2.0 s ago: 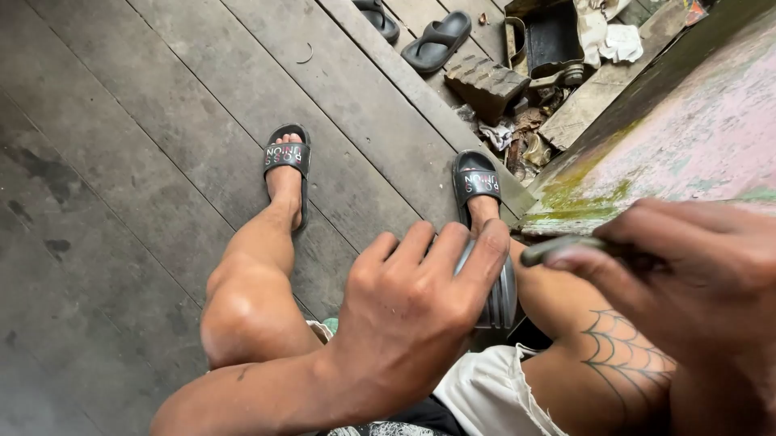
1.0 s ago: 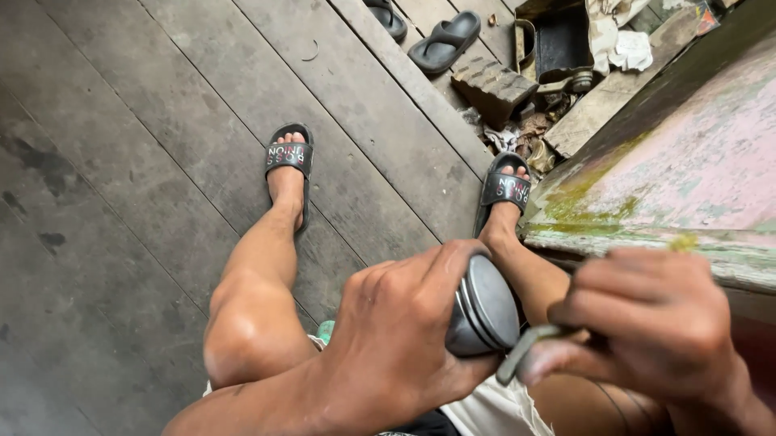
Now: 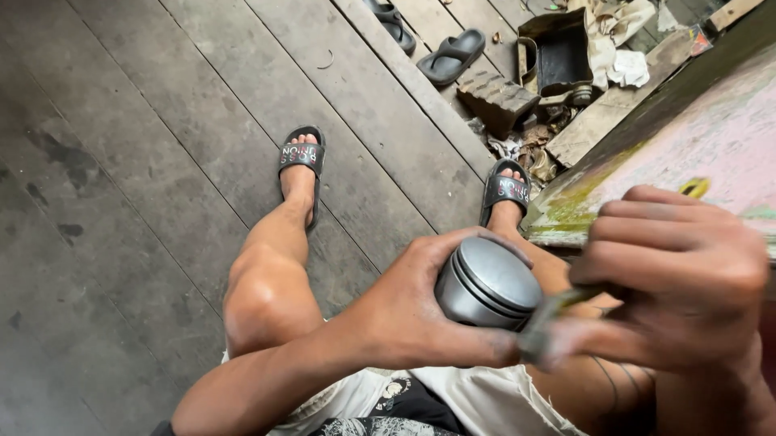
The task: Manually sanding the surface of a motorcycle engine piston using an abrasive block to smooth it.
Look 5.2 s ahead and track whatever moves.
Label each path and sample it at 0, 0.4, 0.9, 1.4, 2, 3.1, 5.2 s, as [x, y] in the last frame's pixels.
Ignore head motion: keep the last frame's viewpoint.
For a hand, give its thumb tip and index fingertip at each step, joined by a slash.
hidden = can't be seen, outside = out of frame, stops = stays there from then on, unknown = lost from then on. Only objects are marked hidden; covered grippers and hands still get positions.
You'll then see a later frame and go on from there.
silver engine piston: [485, 285] [488, 293] [490, 290] [494, 279] [492, 275] [508, 279] [473, 244]
yellow-handled abrasive sanding tool: [600, 279] [610, 244] [592, 278] [599, 266] [595, 274] [629, 297] outside
left hand: [523, 346]/[519, 281] [507, 338]/[519, 248] [461, 318]/[497, 231] [466, 289]/[493, 215] [504, 312]/[497, 225] [546, 322]/[531, 261] [529, 279]/[507, 212]
right hand: [532, 360]/[590, 290] [527, 313]/[590, 264] [498, 365]/[573, 304] [506, 342]/[580, 291] [499, 355]/[574, 301] [545, 328]/[611, 305] [649, 424]/[673, 427]

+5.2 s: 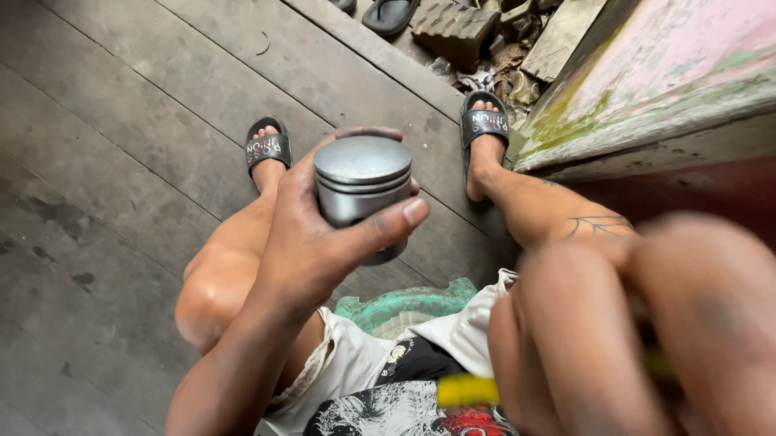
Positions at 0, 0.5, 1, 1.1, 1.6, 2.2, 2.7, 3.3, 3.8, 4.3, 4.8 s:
silver engine piston: [363, 188] [505, 255] [525, 254] [525, 271] [497, 296] [532, 280] [536, 275] [553, 288] [519, 294] [551, 292] [570, 299]
yellow-handled abrasive sanding tool: [485, 390] outside [743, 306] [718, 302] [628, 258] [646, 257] [644, 242] [656, 273] [642, 293] [673, 327] [729, 302]
left hand: [424, 209]/[399, 144] [594, 319]/[564, 205] [576, 317]/[576, 201] [567, 340]/[578, 212] [496, 314]/[515, 243] [519, 252]/[528, 214] [513, 248]/[530, 204] [527, 244]/[548, 219] [539, 332]/[520, 216] [565, 333]/[567, 233] [595, 341]/[593, 244]
right hand: [559, 329]/[596, 326] [742, 366]/[697, 148] [581, 403]/[636, 293] [576, 401]/[629, 294] [505, 367]/[541, 307] [530, 321]/[556, 280] [557, 298]/[595, 245] [570, 341]/[603, 278] [551, 373]/[572, 311] [609, 365]/[658, 317] [620, 351]/[651, 312]

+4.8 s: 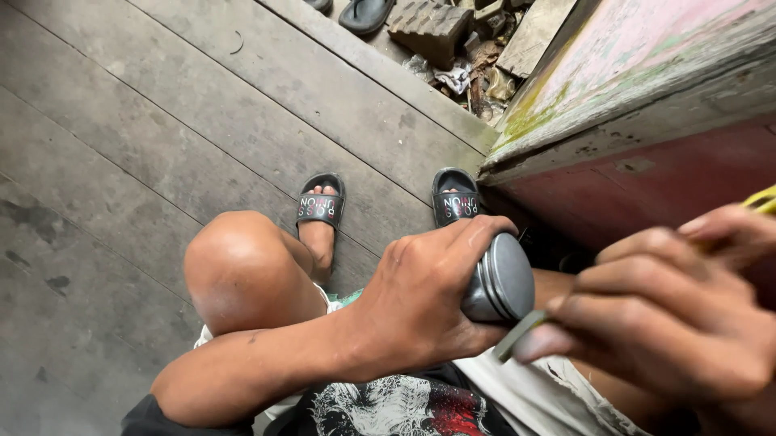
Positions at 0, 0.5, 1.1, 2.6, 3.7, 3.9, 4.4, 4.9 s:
silver engine piston: [495, 281] [499, 288] [497, 290] [498, 286] [501, 298] [500, 294] [503, 291] [512, 301]
yellow-handled abrasive sanding tool: [630, 276] [654, 291] [645, 289] [647, 278] [659, 288] [657, 268] [660, 294] [659, 288]
left hand: [518, 321]/[514, 227] [517, 325]/[520, 237] [518, 333]/[519, 239] [516, 327]/[514, 233] [505, 338]/[518, 244] [502, 328]/[515, 235] [506, 327]/[515, 234] [503, 278]/[526, 235]
right hand: [536, 328]/[565, 289] [540, 341]/[566, 305] [526, 342]/[566, 313] [532, 327]/[574, 300] [541, 355]/[568, 303] [564, 329]/[595, 279] [531, 352]/[572, 307] [554, 346]/[586, 298]

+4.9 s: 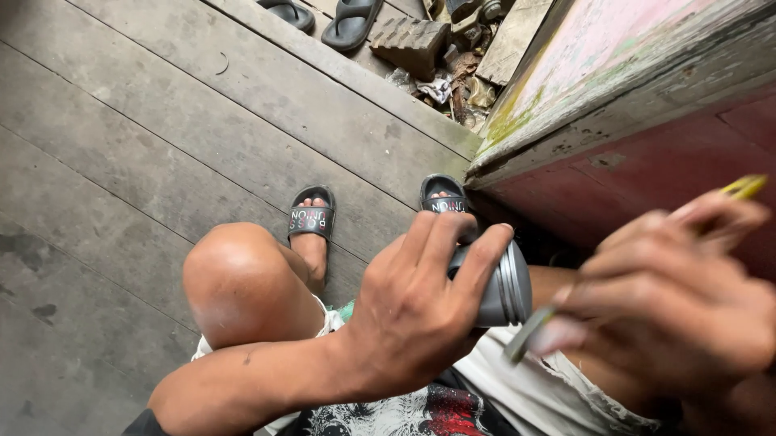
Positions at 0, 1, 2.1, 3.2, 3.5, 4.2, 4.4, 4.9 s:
yellow-handled abrasive sanding tool: [630, 266] [632, 241] [655, 238] [661, 248] [658, 249] [651, 277] [661, 251] [674, 251]
left hand: [485, 266]/[503, 224] [516, 326]/[511, 238] [504, 268]/[516, 217] [512, 283]/[517, 223] [511, 287]/[507, 224] [512, 295]/[510, 222] [509, 297]/[507, 218] [518, 316]/[509, 216]
right hand: [539, 330]/[565, 282] [564, 294]/[577, 258] [560, 294]/[597, 251] [571, 306]/[613, 260] [580, 313]/[624, 243] [582, 363]/[588, 291] [611, 253]/[677, 243] [571, 303]/[605, 268]

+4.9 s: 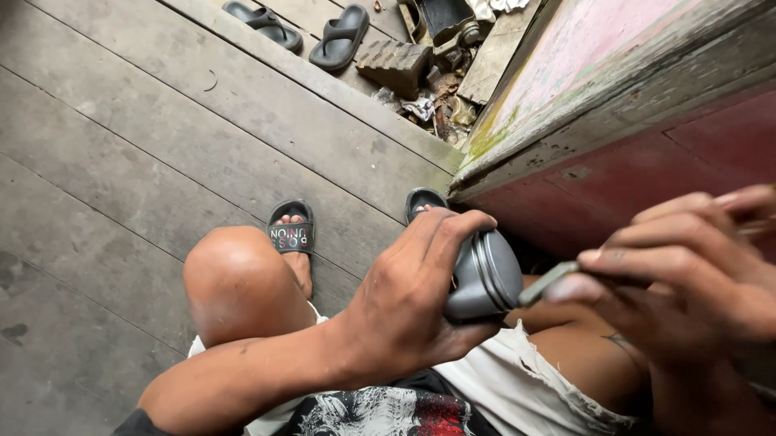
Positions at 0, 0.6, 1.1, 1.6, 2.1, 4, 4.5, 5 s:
silver engine piston: [478, 277] [478, 279] [477, 280] [477, 278] [473, 279] [473, 291] [466, 302] [471, 307]
yellow-handled abrasive sanding tool: [630, 252] [626, 258] [614, 267] [616, 276] [609, 271] [617, 247] [607, 272] [604, 301]
left hand: [498, 315]/[488, 222] [497, 316]/[486, 226] [504, 316]/[485, 224] [500, 317]/[485, 222] [498, 320]/[480, 224] [504, 325]/[514, 271] [496, 315]/[510, 284] [500, 312]/[522, 295]
right hand: [545, 301]/[573, 269] [549, 324]/[580, 272] [516, 318]/[552, 292] [563, 301]/[603, 271] [528, 293]/[604, 264] [554, 321]/[570, 280] [539, 361]/[561, 297] [579, 362]/[577, 313]

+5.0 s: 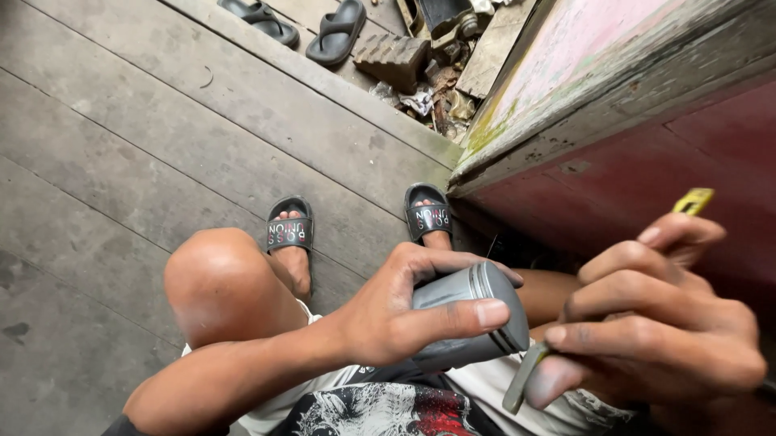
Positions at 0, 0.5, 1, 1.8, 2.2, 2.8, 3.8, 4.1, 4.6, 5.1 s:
yellow-handled abrasive sanding tool: [604, 298] [611, 271] [616, 264] [606, 288] [625, 252] [607, 287] [608, 294] [616, 289] stops
left hand: [497, 313]/[520, 295] [494, 305]/[515, 288] [494, 311]/[513, 281] [500, 316]/[507, 273] [501, 323]/[507, 272] [501, 322]/[506, 271] [495, 318]/[507, 277] [489, 314]/[511, 277] [492, 314]/[514, 293] [492, 313]/[510, 291]
right hand: [580, 360]/[577, 310] [584, 311]/[620, 240] [538, 354]/[560, 297] [549, 372]/[551, 308] [536, 332]/[566, 286] [527, 366]/[547, 313] [543, 382]/[550, 324] [534, 386]/[548, 323] [557, 395]/[553, 333] [528, 381]/[547, 324]

